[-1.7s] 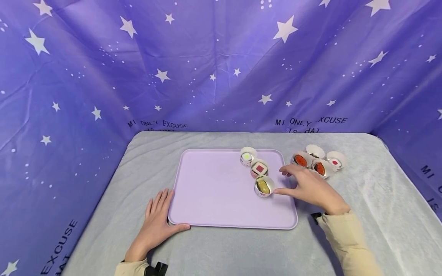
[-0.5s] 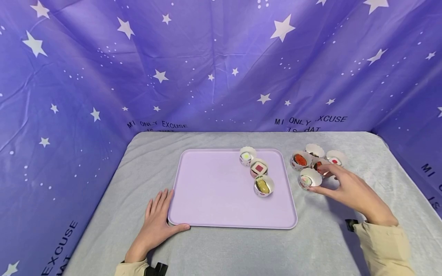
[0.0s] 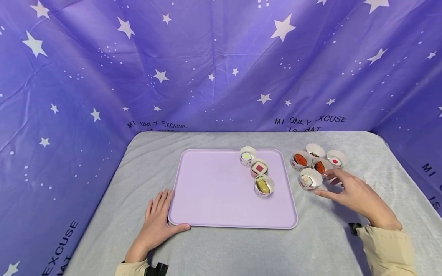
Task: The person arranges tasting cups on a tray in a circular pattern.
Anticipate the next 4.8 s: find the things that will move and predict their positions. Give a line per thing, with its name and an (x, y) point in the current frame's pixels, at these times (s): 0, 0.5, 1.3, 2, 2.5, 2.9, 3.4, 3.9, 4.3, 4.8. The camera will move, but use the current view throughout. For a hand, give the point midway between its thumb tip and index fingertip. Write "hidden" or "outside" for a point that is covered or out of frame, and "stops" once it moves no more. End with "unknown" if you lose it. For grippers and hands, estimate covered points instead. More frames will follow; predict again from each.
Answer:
paper cup with pink and green sushi roll: (310, 179) (310, 179) (306, 178) (305, 179) (305, 177) (299, 175) (284, 176) (272, 178) (263, 180) (254, 182)
right hand: (324, 183) (321, 186) (311, 183) (309, 180) (310, 177) (302, 177) (287, 178) (276, 180) (265, 183) (256, 184)

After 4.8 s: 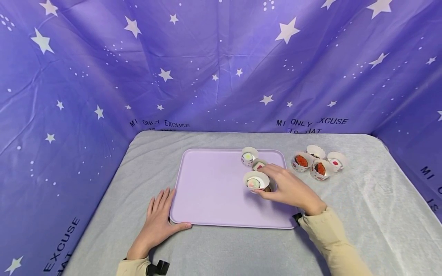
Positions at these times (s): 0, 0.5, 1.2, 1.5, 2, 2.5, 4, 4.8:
paper cup with pink and green sushi roll: (256, 182) (249, 186) (249, 194) (249, 195) stops
right hand: (258, 183) (251, 189) (252, 197) (254, 197) (255, 198) (259, 191) (312, 171) (329, 170)

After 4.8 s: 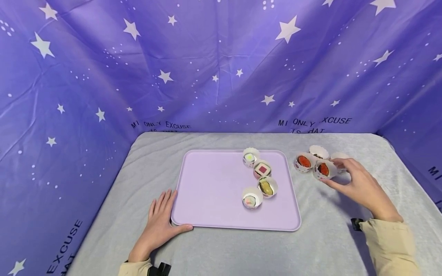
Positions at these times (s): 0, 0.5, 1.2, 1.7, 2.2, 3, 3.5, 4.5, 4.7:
right hand: (332, 171) (341, 174) (337, 178) (333, 177) (330, 174) (325, 173) (328, 174) (324, 172) (320, 171)

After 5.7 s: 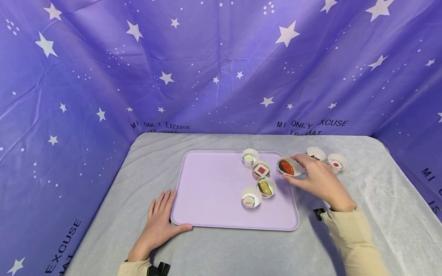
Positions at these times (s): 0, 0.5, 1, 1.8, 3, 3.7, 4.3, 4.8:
paper cup with orange roe sushi: (290, 168) (277, 170) (266, 172) (248, 181) (232, 189) (231, 193) stops
right hand: (290, 168) (278, 171) (266, 173) (248, 182) (232, 192) (233, 196) (233, 197) (242, 190)

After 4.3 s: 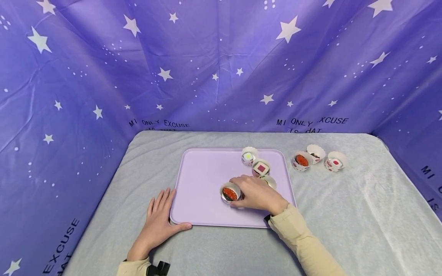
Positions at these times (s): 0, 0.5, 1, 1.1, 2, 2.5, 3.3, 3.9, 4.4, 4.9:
right hand: (233, 196) (242, 189) (259, 183) (265, 181) (305, 166) (322, 164) (335, 162) (338, 161) stops

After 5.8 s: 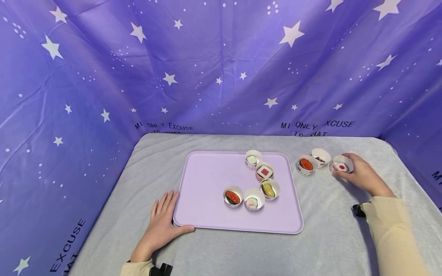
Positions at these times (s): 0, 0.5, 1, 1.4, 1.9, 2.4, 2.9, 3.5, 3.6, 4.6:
paper cup with red-centered sushi roll: (342, 165) (344, 165) (342, 161) (337, 157) (316, 155) (292, 155) (271, 157) (251, 163) (249, 165) (226, 175)
right hand: (343, 164) (344, 163) (342, 159) (337, 155) (316, 152) (290, 153) (270, 155) (248, 164) (246, 164) (224, 177)

